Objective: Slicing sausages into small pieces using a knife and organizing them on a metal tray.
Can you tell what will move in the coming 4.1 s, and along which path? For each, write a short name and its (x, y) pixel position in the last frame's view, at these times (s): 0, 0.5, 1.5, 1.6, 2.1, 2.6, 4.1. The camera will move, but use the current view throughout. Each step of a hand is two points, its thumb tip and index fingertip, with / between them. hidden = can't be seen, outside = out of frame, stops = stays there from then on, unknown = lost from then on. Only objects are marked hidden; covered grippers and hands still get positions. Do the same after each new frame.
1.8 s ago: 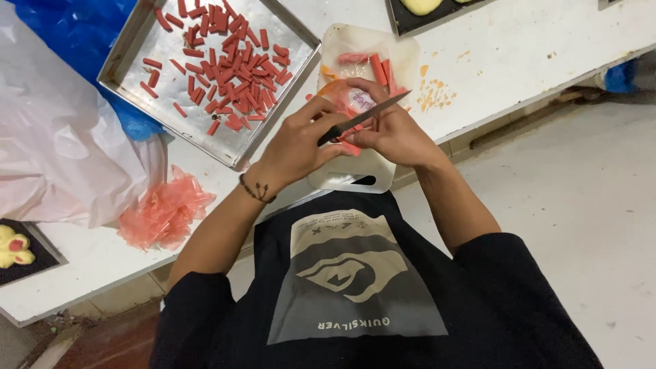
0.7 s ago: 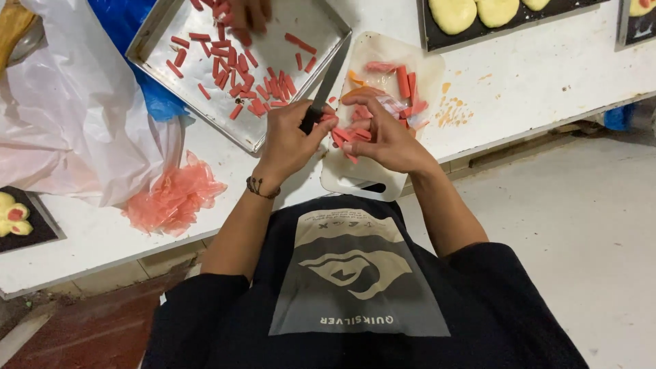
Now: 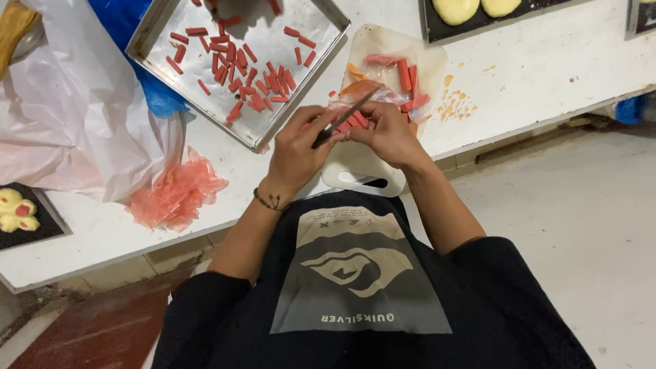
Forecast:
black-handled knife: (342, 117) (351, 118) (285, 88) (281, 90) (281, 97) (297, 101) (307, 64)
handful of red sausage pieces: (351, 122) (349, 131) (337, 118) (336, 119) (343, 115) (345, 116) (356, 95)
left hand: (346, 134)/(337, 114) (343, 140)/(340, 128) (319, 120)/(317, 119) (314, 127)/(309, 123) (317, 138)/(311, 132) (322, 127)/(318, 115) (345, 96)/(343, 93)
right hand: (342, 134)/(337, 108) (343, 142)/(336, 105) (336, 126)/(333, 104) (334, 126)/(330, 106) (341, 118)/(339, 101) (318, 130)/(334, 105) (355, 108)/(350, 92)

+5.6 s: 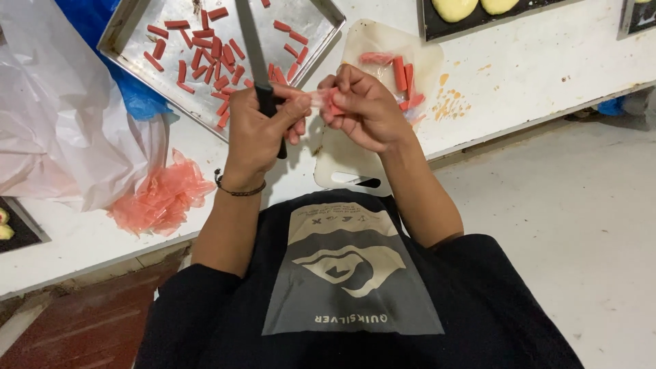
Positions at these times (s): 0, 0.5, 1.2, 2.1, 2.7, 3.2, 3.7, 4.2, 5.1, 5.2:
black-handled knife: (259, 74) (206, 76) (328, 103) (325, 108) (354, 121) (285, 79) (352, 109) (322, 116) (155, 157) (160, 161)
handful of red sausage pieces: (335, 104) (343, 88) (337, 85) (343, 107) (344, 118) (342, 123) (340, 129) (337, 136) hidden hidden
thick red sausage piece: (330, 100) (288, 130) stops
peeled pink sausage casing: (316, 99) (241, 117) hidden hidden hidden (294, 128) (305, 135) (316, 142) (209, 177) (208, 175)
left hand: (309, 95)/(313, 101) (254, 118)/(247, 126) (333, 117)/(332, 116) (334, 111)/(335, 107) (330, 128)/(330, 125) (316, 120)/(315, 124) (319, 124)/(324, 128) (325, 128)/(323, 136) (211, 171)/(214, 174) (211, 174)/(213, 167)
right hand: (332, 98)/(344, 94) (385, 61)/(331, 62) (412, 91)/(336, 58) (343, 114)/(342, 101) (332, 124)/(339, 117) (331, 126)/(330, 116) (325, 126)/(330, 123) (331, 139)/(338, 128) (286, 55)/(283, 48) (294, 103)/(288, 100)

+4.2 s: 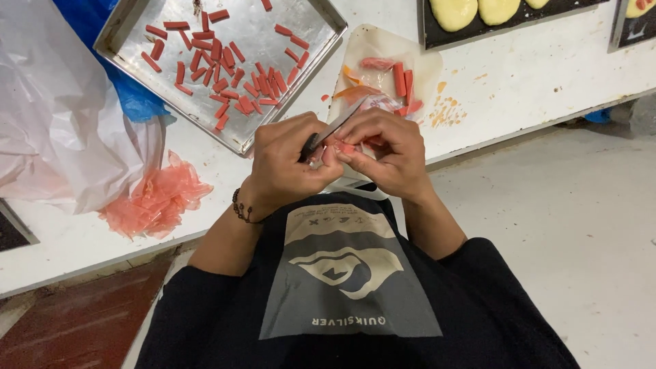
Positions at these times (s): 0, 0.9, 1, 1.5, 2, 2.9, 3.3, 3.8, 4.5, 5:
black-handled knife: (330, 130) (159, 166) (163, 169) (183, 190) (200, 178) (320, 181) (351, 184) (268, 226) (153, 192) (180, 191)
thick red sausage piece: (289, 136) (289, 136) (289, 136) (281, 153) (296, 167) (328, 172) (346, 155) (314, 149) (255, 160) (269, 159)
peeled pink sausage casing: (324, 156) (213, 186) (212, 183) (210, 193) hidden hidden hidden hidden hidden hidden
left hand: (332, 142)/(331, 150) (215, 179)/(218, 183) (215, 182)/(216, 175) (217, 191)/(203, 184) (210, 176)/(208, 178) (334, 211)/(319, 174) (338, 174)/(346, 174) (294, 214)/(292, 217) (166, 205)/(164, 219) (220, 199)/(202, 178)
right hand: (338, 153)/(345, 141) (294, 67)/(290, 60) (298, 112)/(292, 109) (274, 162)/(272, 153) (291, 181)/(282, 164) (330, 185)/(321, 164) (351, 167)/(338, 145) (325, 140)/(304, 120) (256, 169)/(231, 136) (268, 171)/(257, 141)

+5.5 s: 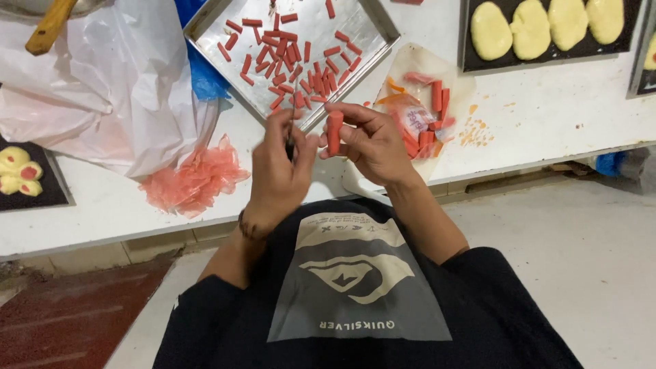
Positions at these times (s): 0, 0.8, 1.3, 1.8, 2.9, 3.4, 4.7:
black-handled knife: (292, 123) (339, 149) (341, 133) (334, 129) (335, 111) (342, 123) (316, 135)
thick red sausage piece: (334, 133) (351, 115) (353, 105) (354, 105) (354, 94) (351, 97) (345, 121)
left hand: (312, 136)/(301, 117) (341, 162)/(334, 155) (344, 140)/(336, 143) (334, 142)/(328, 149) (332, 132)/(328, 146) (337, 141)/(331, 151) (293, 145)/(282, 148)
right hand: (339, 130)/(328, 107) (356, 114)/(353, 88) (359, 105)/(356, 85) (357, 101)/(354, 85) (353, 96)/(353, 75) (358, 102)/(350, 78) (345, 137)/(338, 111)

